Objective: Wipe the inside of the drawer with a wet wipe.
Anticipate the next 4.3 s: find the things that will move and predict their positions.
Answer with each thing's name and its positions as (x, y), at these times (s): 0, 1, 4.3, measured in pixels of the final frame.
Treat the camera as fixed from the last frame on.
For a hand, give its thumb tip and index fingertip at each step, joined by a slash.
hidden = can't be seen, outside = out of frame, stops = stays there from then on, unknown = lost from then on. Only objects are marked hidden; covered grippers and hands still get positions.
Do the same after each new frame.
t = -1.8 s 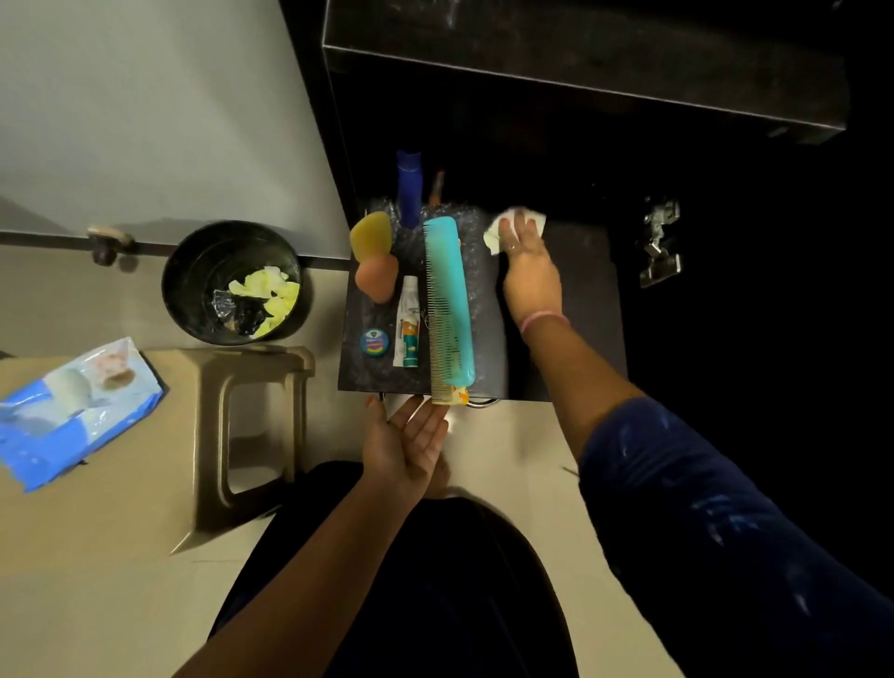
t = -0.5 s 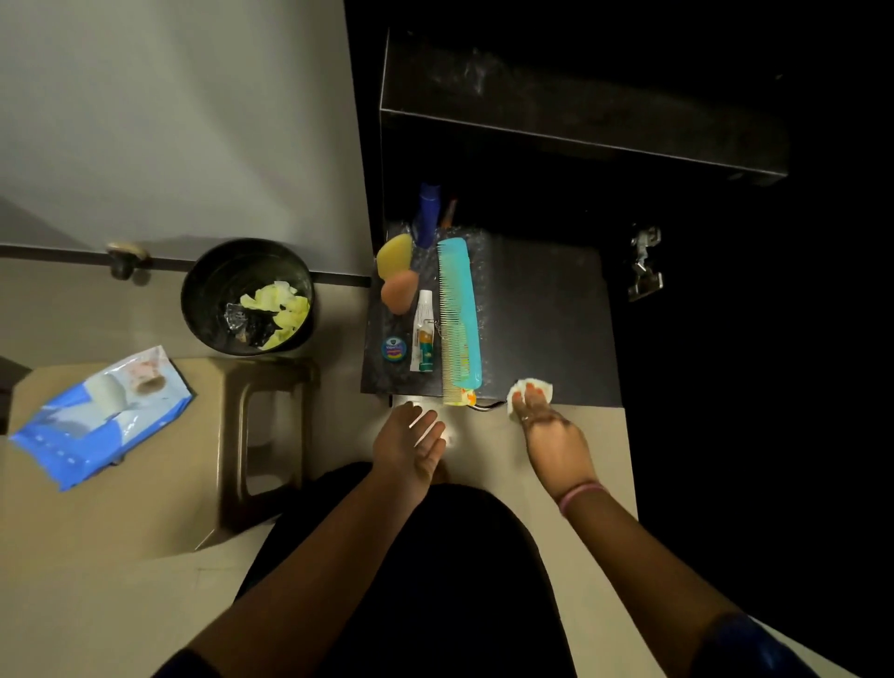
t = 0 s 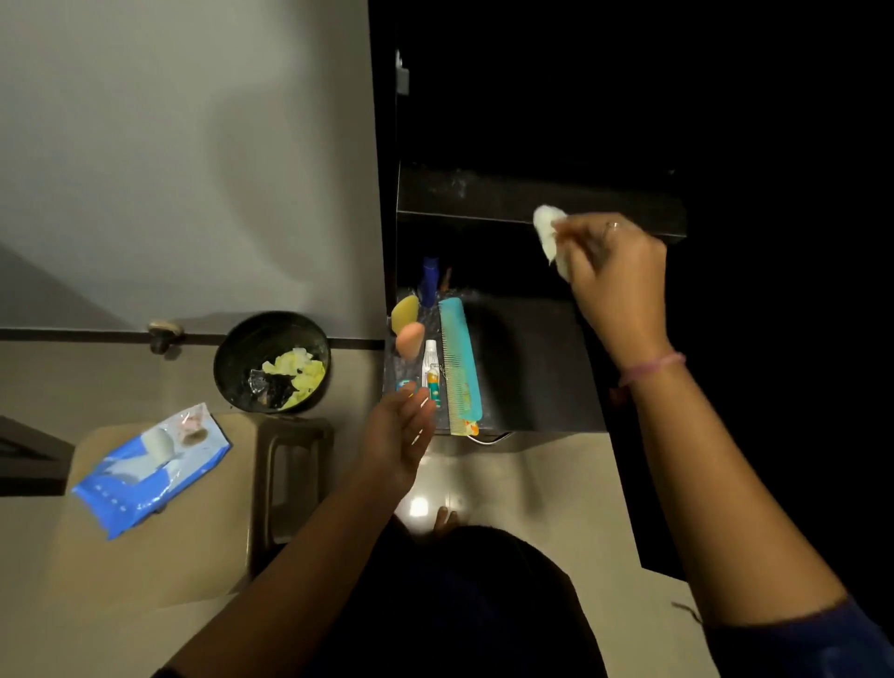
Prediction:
white wet wipe: (550, 233) (461, 147) (461, 147)
large teal comb: (460, 359) (460, 349) (574, 350)
left hand: (415, 390)/(425, 386) (463, 396)/(468, 402) (420, 336)/(400, 327)
right hand: (572, 241)/(558, 228) (458, 394)/(475, 394) (417, 411)/(431, 392)

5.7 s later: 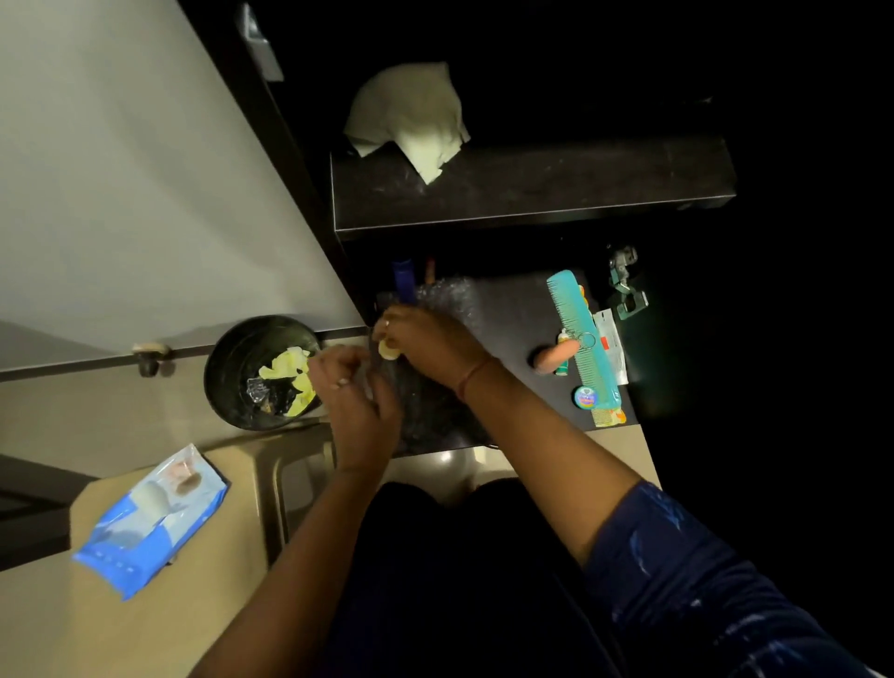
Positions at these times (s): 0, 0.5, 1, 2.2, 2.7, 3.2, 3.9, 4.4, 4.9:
white wet wipe: (409, 116) (409, 116) (409, 116) (409, 116) (409, 116) (409, 116) (494, 270) (472, 265) (440, 342)
yellow squeeze bottle: (388, 347) (548, 310) stops
dark blue bottle: (405, 280) hidden hidden (544, 256) stops
slim orange tube: (430, 271) hidden hidden (569, 259) (579, 251) stops
left hand: (372, 369)/(368, 355) (426, 264)/(398, 258) (425, 278)/(387, 266) (542, 265)/(525, 242) (520, 283)/(505, 256) (418, 376)/(416, 360) (353, 448)/(352, 432) (371, 423)/(384, 414) (368, 418)/(383, 407)
right hand: (391, 337)/(378, 333) (557, 303)/(551, 290) (502, 254)/(505, 248) (578, 258)/(581, 260) (603, 264)/(595, 260) (492, 165)/(481, 142) (509, 292)/(509, 283) (488, 259)/(491, 253) (403, 281)/(399, 283)

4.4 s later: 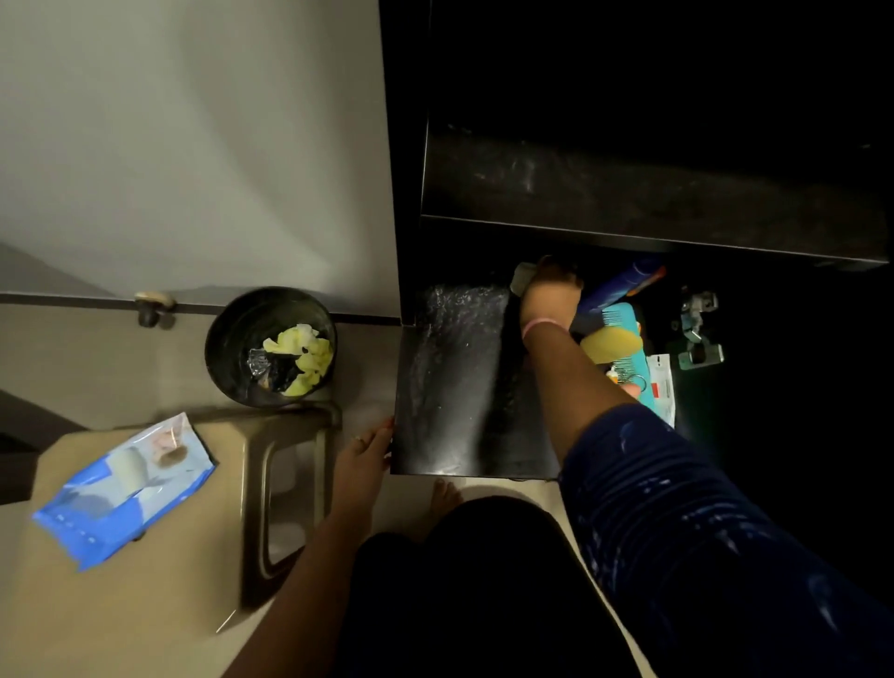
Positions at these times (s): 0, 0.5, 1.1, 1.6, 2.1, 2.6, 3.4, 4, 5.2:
white wet wipe: (527, 278) (479, 355) (412, 462) (391, 471) (473, 279) (486, 331) (508, 295) (514, 431) (431, 385)
left hand: (388, 431)/(401, 422) (386, 424)/(404, 415) (372, 451)/(400, 451) (369, 455)/(388, 455) (392, 455)/(394, 459) (393, 454)/(396, 452) (395, 457)/(403, 454) (395, 456)/(403, 456) (394, 463)/(398, 453)
right hand: (548, 275)/(549, 269) (452, 281)/(444, 282) (433, 446)/(417, 438) (408, 500)/(387, 479) (498, 295)/(489, 283) (514, 355)/(496, 328) (540, 310)/(528, 297) (552, 444)/(530, 430) (443, 409)/(416, 386)

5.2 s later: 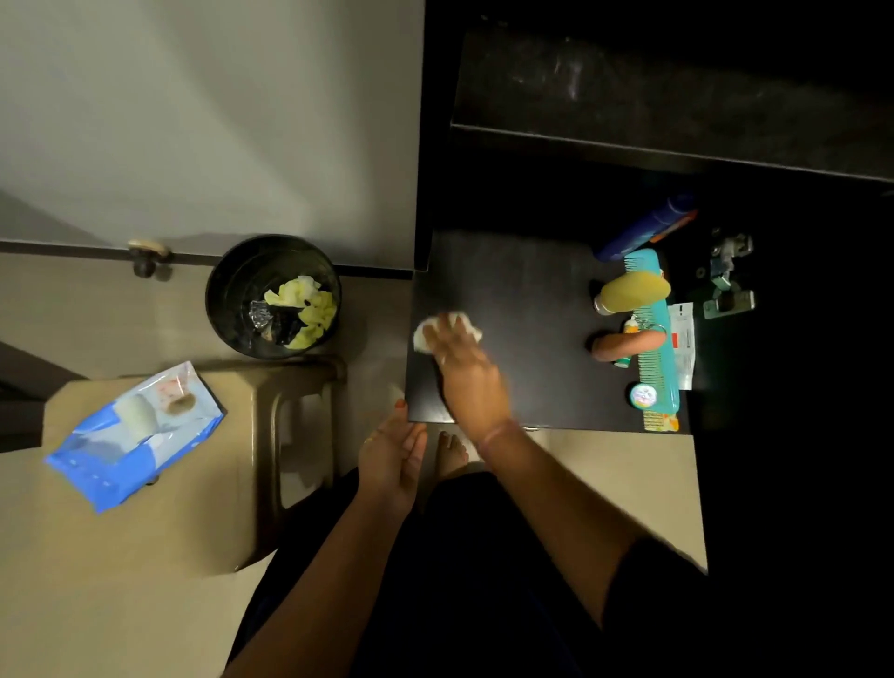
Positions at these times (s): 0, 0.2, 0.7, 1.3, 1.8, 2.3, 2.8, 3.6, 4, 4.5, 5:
white wet wipe: (444, 333) (454, 386) (469, 224) (434, 429) (420, 423) (410, 387) (548, 289) (540, 368) (494, 391) (511, 318) (540, 256)
left hand: (406, 411)/(410, 402) (406, 407)/(412, 401) (409, 407)/(415, 403) (393, 409)/(408, 411) (388, 425)/(419, 421) (391, 431)/(418, 429) (411, 415)/(419, 411) (414, 415)/(427, 410) (410, 417)/(425, 412) (390, 408)/(414, 412) (392, 403)/(419, 407)
right hand: (457, 357)/(429, 334) (477, 393)/(448, 367) (491, 240)/(486, 232) (444, 425)/(428, 418) (424, 468)/(412, 432) (425, 400)/(407, 372) (551, 316)/(555, 274) (544, 392)/(552, 349) (507, 418)/(508, 393) (525, 349)/(521, 330) (565, 283)/(561, 255)

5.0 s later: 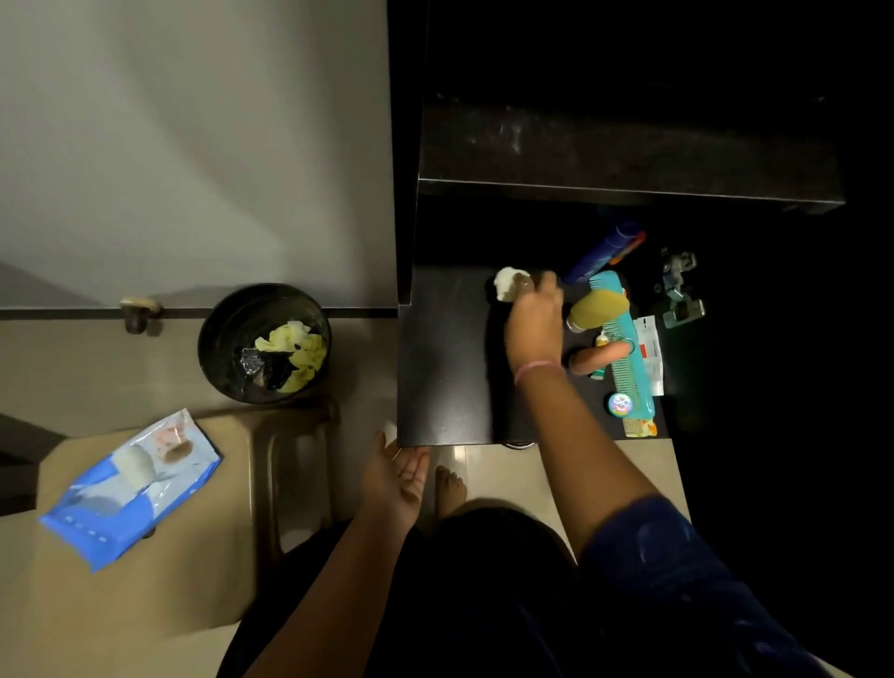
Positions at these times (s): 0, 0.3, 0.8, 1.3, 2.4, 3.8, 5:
white wet wipe: (511, 284) (489, 328) (551, 277) (429, 284) (450, 359) (389, 421) (430, 372)
left hand: (386, 431)/(412, 434) (384, 431)/(400, 447) (389, 428)/(414, 425) (386, 431)/(412, 433) (401, 438)/(419, 437) (397, 463)/(410, 449) (402, 448)/(414, 451)
right hand: (536, 306)/(530, 281) (492, 352)/(486, 350) (522, 261)/(528, 251) (438, 295)/(423, 263) (464, 368)/(451, 348) (393, 420)/(394, 417) (449, 398)/(442, 385)

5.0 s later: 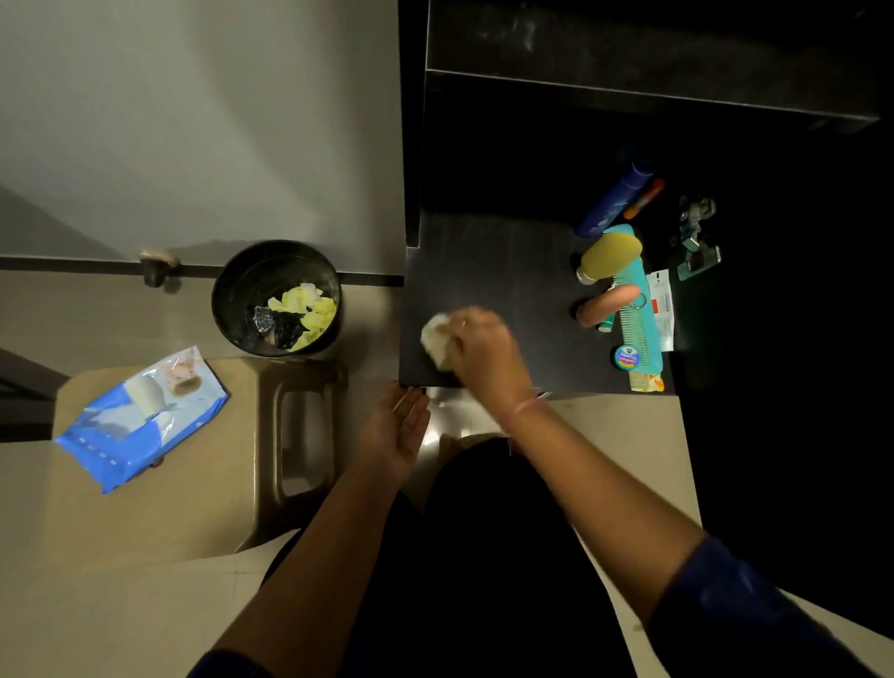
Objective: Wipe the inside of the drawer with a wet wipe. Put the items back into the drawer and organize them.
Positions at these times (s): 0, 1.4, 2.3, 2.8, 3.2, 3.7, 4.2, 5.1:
white wet wipe: (439, 340) (388, 389) (305, 310) (305, 310) (305, 310) (305, 310) (305, 310) hidden
yellow squeeze bottle: (610, 256) (610, 256) (610, 256) (610, 256) (610, 256) (614, 260) (591, 279) outside
peach squeeze bottle: (608, 305) (608, 305) (608, 305) (608, 305) (608, 305) (608, 306) (604, 307) outside
left hand: (403, 385)/(415, 387) (344, 382)/(354, 388) (235, 305)/(253, 307) (361, 346)/(376, 344) (492, 333)/(492, 324) (642, 247)/(652, 201) (631, 271)/(610, 272) outside
right hand: (453, 336)/(446, 326) (359, 394)/(357, 378) (315, 257)/(300, 248) (463, 360)/(453, 342) (596, 358)/(595, 341) (589, 320)/(626, 295) (591, 306)/(611, 307) outside

